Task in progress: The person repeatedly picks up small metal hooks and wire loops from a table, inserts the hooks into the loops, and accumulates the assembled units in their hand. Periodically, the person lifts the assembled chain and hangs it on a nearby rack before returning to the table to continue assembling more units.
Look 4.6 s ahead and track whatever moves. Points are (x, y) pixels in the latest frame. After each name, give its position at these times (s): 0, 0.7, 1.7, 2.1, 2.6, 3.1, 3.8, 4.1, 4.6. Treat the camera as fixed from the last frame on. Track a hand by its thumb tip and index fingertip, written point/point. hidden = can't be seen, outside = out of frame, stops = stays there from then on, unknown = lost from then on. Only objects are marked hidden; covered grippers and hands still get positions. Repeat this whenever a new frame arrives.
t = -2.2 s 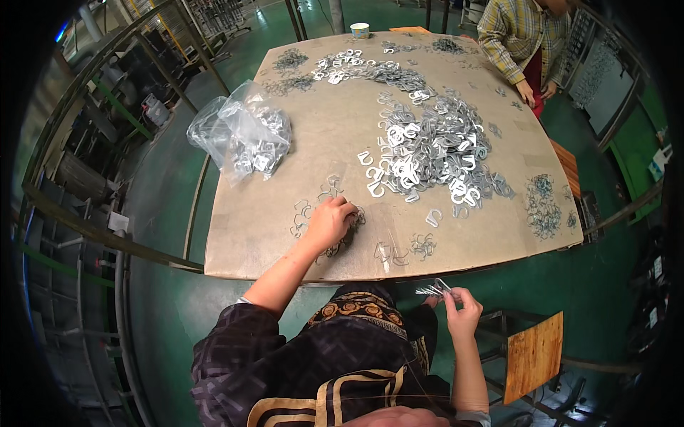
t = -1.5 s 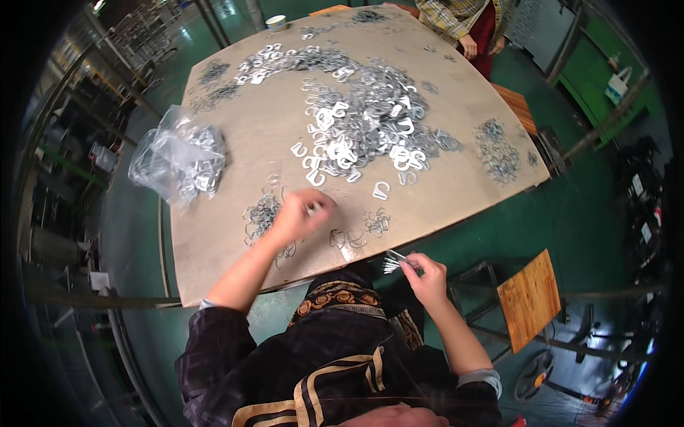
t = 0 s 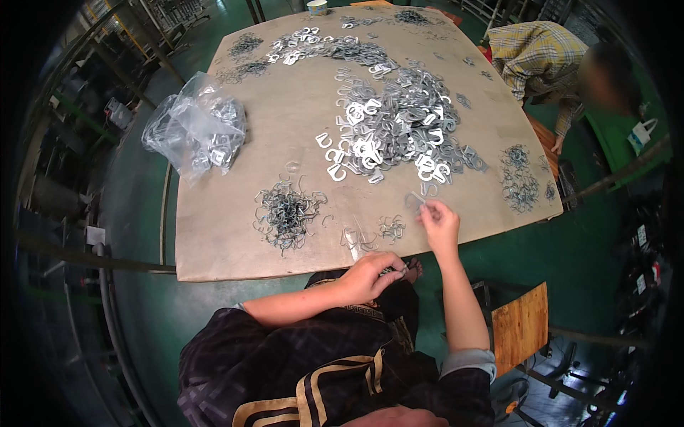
chain of metal hooks and wire loops: (398, 273) (400, 274) (404, 268) (407, 269) (410, 284) (407, 279) (421, 269) (417, 273) (411, 271)
flat metal hook: (415, 203) (400, 257) (413, 263) hidden hidden hidden hidden hidden hidden
flat metal hook: (429, 188) (429, 188) (429, 188) (429, 188) (428, 187) (437, 198) (424, 246) (420, 258) (428, 265)
left hand: (397, 276)/(400, 271) (396, 277)/(393, 271) (396, 264)/(394, 262) (412, 270)/(412, 265) (411, 290)/(410, 285) (411, 286)/(410, 281) (417, 271)/(415, 264) (417, 275)/(413, 269) (373, 183)/(354, 164)
right hand: (420, 209)/(420, 205) (411, 266)/(412, 262) (417, 271)/(420, 265) (414, 275)/(416, 270) (421, 187)/(433, 182) (431, 202)/(443, 194) (431, 254)/(431, 251) (428, 266)/(430, 261) (438, 274)/(438, 270)

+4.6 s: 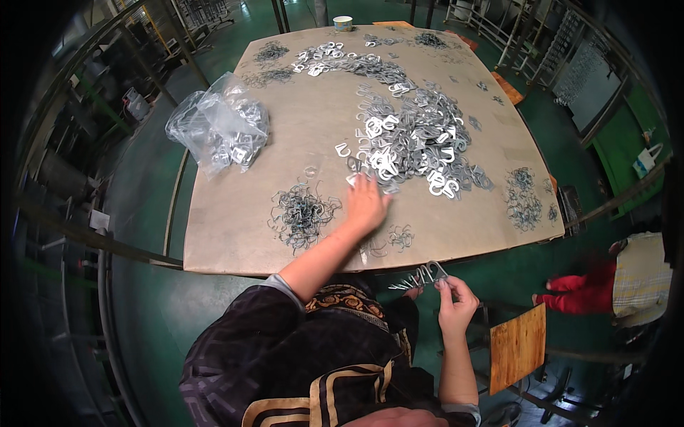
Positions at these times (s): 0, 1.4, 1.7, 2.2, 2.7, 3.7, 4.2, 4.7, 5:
chain of metal hooks and wire loops: (418, 279) (413, 287) (411, 283) (403, 278) (409, 281) (405, 284) (401, 284) (413, 276) (417, 278)
flat metal hook: (436, 270) (425, 281) (423, 278) (416, 274) hidden hidden hidden hidden hidden
flat metal hook: hidden hidden hidden hidden hidden (451, 187) (456, 217) (425, 255) (422, 261)
small wire loop: hidden hidden (349, 212) (350, 219) (408, 279) hidden hidden hidden hidden
left hand: (388, 194)/(371, 175) (349, 198)/(353, 194) (345, 221)/(341, 219) (347, 224)/(346, 220) (403, 285)/(400, 278) (408, 289)/(405, 285) (407, 288)/(406, 283) (416, 276)/(415, 270) (412, 278)/(414, 272)
right hand: (443, 282)/(444, 279) (432, 293)/(435, 291) (429, 290)/(432, 287) (419, 285)/(422, 282) (412, 286)/(415, 282) (443, 195)/(450, 190) (454, 218)/(453, 214) (432, 260)/(429, 258) (429, 265)/(430, 263)

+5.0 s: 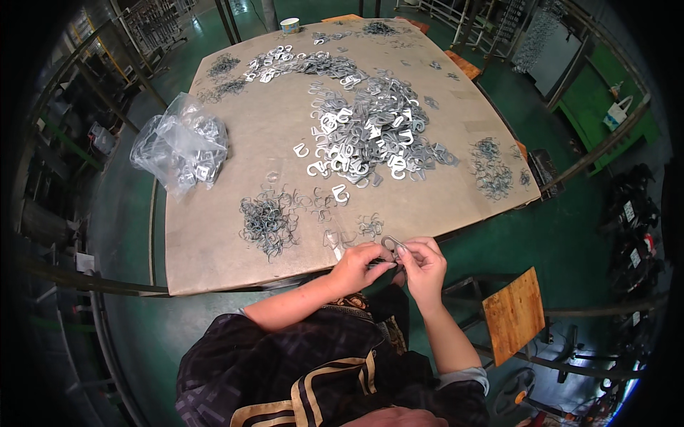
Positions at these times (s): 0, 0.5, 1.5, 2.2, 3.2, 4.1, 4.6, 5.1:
chain of metal hooks and wire loops: (391, 264) (399, 258) (435, 273) (527, 384) hidden hidden hidden hidden
flat metal hook: (392, 246) (419, 236) hidden hidden hidden hidden hidden hidden
left hand: (387, 265)/(387, 258) (326, 180)/(326, 181) (456, 255)/(461, 247) (425, 237)/(421, 234) (423, 231)/(422, 229) (422, 226)/(422, 224) (425, 234)/(425, 232) (390, 280)/(393, 279)
right hand: (400, 249)/(402, 246) (426, 242)/(429, 238) (457, 256)/(463, 252) (561, 383)/(560, 387) unknown

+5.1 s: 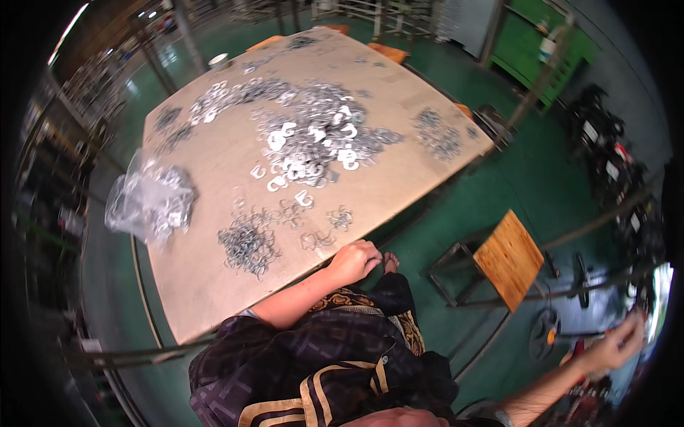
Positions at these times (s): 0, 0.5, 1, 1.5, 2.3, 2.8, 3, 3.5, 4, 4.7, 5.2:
chain of metal hooks and wire loops: hidden hidden hidden hidden (287, 208) (309, 211) (317, 209) (336, 182) (325, 190) (295, 200) (290, 214)
flat metal hook: hidden hidden hidden hidden (336, 177) (320, 183) (317, 186) (330, 174) (321, 182) hidden hidden
small wire loop: hidden hidden hidden hidden hidden hidden hidden (298, 204) (286, 203) (285, 195) hidden
left hand: (375, 262)/(377, 260) (308, 206)/(305, 198) (305, 222)/(302, 217) (303, 207)/(302, 210) (286, 210)/(283, 209) (310, 213)/(306, 210) (319, 211)/(314, 207) (296, 214)/(297, 209) (284, 205)/(282, 201) (287, 200)/(283, 199) (284, 213)/(278, 211)
right hand: (635, 317)/(640, 312) (354, 210)/(350, 201) (318, 211)/(309, 198) (319, 208)/(320, 194) (338, 185)/(341, 170) (325, 187)/(329, 181) (321, 189)/(323, 183) (336, 177)/(339, 171) (330, 187)/(328, 173) (323, 189)/(320, 172) (322, 190)/(312, 179)

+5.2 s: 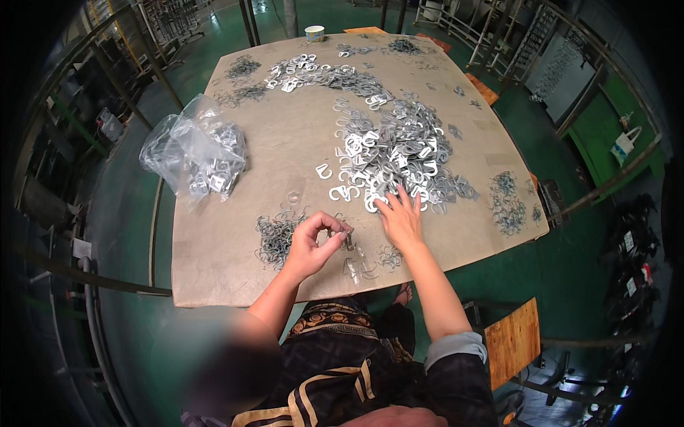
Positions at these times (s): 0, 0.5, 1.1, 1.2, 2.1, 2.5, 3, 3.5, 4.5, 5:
chain of metal hooks and wire loops: (348, 240) (360, 254) (376, 263) (386, 262) (430, 252) (413, 248) (381, 254) (385, 250) (417, 288) (422, 302)
flat metal hook: hidden (434, 211) (433, 207) (423, 221) (431, 240) (415, 235) (388, 241) hidden hidden hidden
flat metal hook: hidden hidden hidden hidden hidden hidden hidden hidden (435, 238) (431, 287)
small wire loop: hidden hidden hidden hidden (341, 233) (345, 222) (380, 238) hidden hidden hidden
left hand: (342, 237)/(337, 232) (356, 251)/(353, 247) (380, 263)/(377, 258) (391, 262)/(388, 257) (340, 249)/(339, 245) (346, 223)/(346, 225) (378, 243)/(375, 238) (378, 238)/(379, 237) (418, 279)/(416, 275) (422, 305)/(420, 300)
right hand: (382, 216)/(377, 201) (424, 223)/(430, 212) (433, 209)/(439, 211) (428, 219)/(433, 221) (439, 247)/(442, 249) (420, 247)/(426, 241) (388, 251)/(392, 245) (418, 239)/(421, 234) (439, 243)/(446, 242) (434, 294)/(442, 295)

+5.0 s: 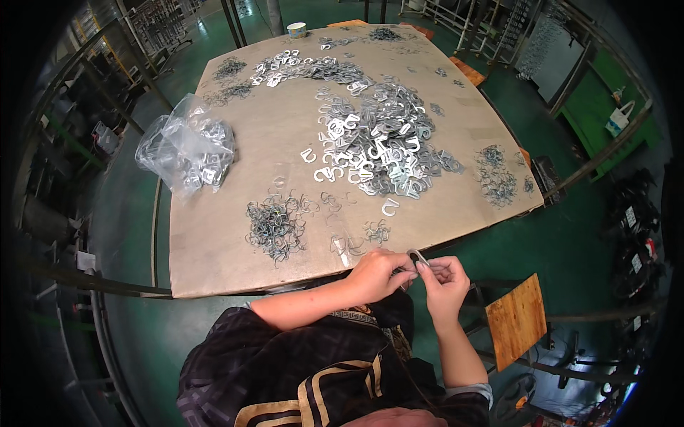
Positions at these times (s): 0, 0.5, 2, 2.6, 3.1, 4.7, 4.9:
chain of metal hooks and wire loops: (409, 273) (407, 279) (401, 291) (402, 273) (396, 269) (400, 275) (396, 277)
flat metal hook: (417, 257) (409, 270) hidden hidden hidden hidden hidden
flat metal hook: (390, 207) (390, 207) (390, 210) (405, 251) (402, 263) hidden hidden
left hand: (409, 277)/(408, 272) (322, 206)/(324, 203) (398, 292)/(399, 290) (396, 274)/(397, 270) (346, 233)/(337, 228) (396, 280)/(395, 278) (397, 285)/(396, 281)
right hand: (421, 264)/(429, 265) (413, 277)/(420, 275) (388, 209)/(397, 201) (410, 255)/(415, 252) (405, 269)/(411, 268) (423, 244)/(429, 233) (420, 214)/(427, 199)

